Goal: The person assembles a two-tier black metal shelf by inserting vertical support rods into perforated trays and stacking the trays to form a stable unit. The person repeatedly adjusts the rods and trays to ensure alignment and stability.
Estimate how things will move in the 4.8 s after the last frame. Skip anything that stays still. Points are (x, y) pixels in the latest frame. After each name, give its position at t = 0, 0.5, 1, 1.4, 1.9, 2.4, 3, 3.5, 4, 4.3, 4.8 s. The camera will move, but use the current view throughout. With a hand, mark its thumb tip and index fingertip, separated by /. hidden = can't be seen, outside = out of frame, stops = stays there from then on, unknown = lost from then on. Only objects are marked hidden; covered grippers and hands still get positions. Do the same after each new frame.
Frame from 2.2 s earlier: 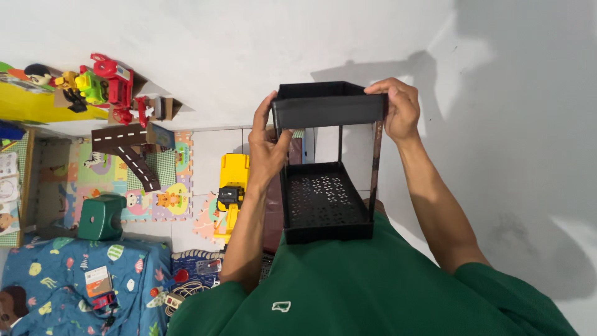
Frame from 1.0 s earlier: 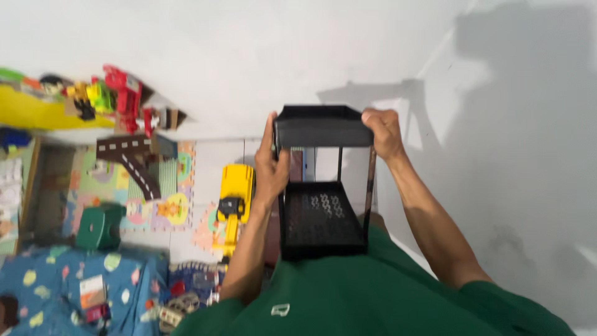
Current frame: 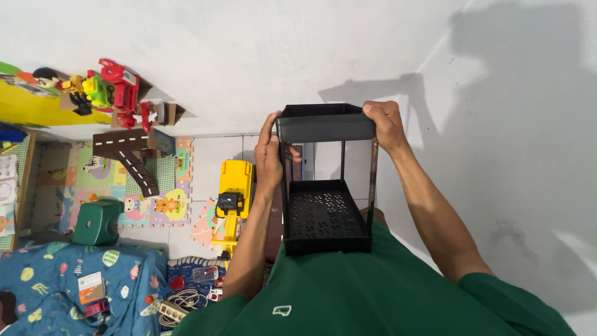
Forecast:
black two-tier shelf: (327, 178) (327, 177) (324, 169) (331, 142) (290, 123) (316, 174) (320, 174) (364, 172) (337, 170) (335, 169) (333, 174)
left hand: (275, 135)/(279, 111) (279, 141)/(271, 115) (363, 140)/(364, 134) (315, 118)/(320, 121) (231, 97)/(241, 105) (214, 130)/(226, 131) (235, 125)/(237, 127) (346, 131)/(353, 138) (291, 127)/(301, 136) (284, 132)/(295, 138) (288, 134)/(298, 141)
right hand: (369, 108)/(380, 126) (372, 106)/(375, 125) (359, 77)/(358, 109) (415, 40)/(391, 49) (402, 86)/(384, 81) (412, 82)/(402, 105) (405, 97)/(406, 112) (357, 94)/(357, 101) (392, 98)/(385, 107) (388, 99)/(387, 115) (387, 106)/(393, 125)

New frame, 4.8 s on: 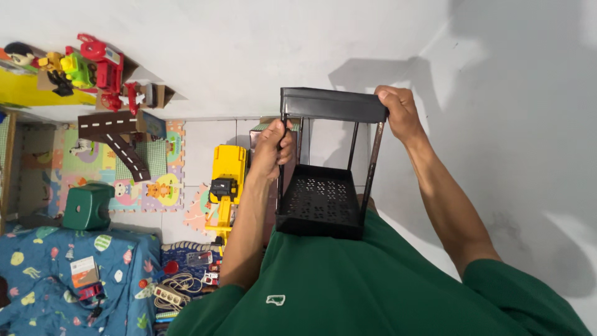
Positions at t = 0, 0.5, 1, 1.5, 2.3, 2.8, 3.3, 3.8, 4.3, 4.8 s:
black two-tier shelf: (326, 162) (332, 150) (333, 121) (305, 103) (329, 123) (346, 149) (352, 156) (353, 153) (359, 158) (359, 157)
left hand: (280, 121)/(291, 128) (313, 130)/(308, 122) (329, 85)/(338, 107) (256, 79)/(267, 102) (231, 67)/(246, 93) (258, 90)/(278, 112) (268, 96)/(286, 119) (267, 96)/(282, 119) (276, 99)/(285, 119) (280, 94)/(293, 102)
right hand: (382, 93)/(388, 113) (373, 86)/(370, 89) (406, 25)/(401, 25) (390, 81)/(381, 88) (415, 60)/(402, 69) (441, 99)/(435, 76) (449, 105)/(438, 85) (447, 116)/(446, 90) (447, 115)/(446, 97) (448, 113)/(441, 95)

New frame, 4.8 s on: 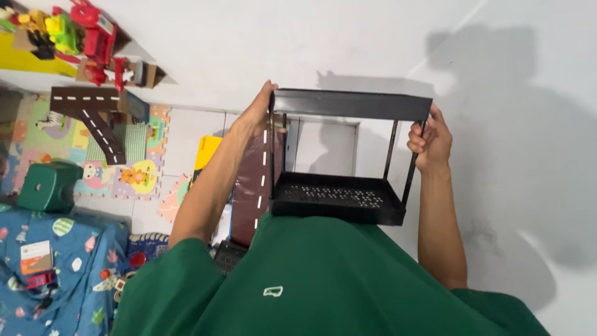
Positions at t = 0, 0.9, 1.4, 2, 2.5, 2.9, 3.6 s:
black two-tier shelf: (343, 155) (343, 156) (356, 145) (347, 147) (330, 140) (331, 148) (331, 161)
left hand: (270, 85)/(282, 94) (267, 86)/(283, 95) (260, 90)/(275, 92) (260, 67)/(277, 75) (242, 75)/(251, 91) (257, 90)/(267, 105) (267, 92)/(277, 110)
right hand: (431, 119)/(425, 101) (428, 123)/(426, 102) (376, 111)/(392, 66) (330, 120)/(363, 55) (432, 98)/(424, 75) (429, 106)/(403, 126) (417, 110)/(404, 130)

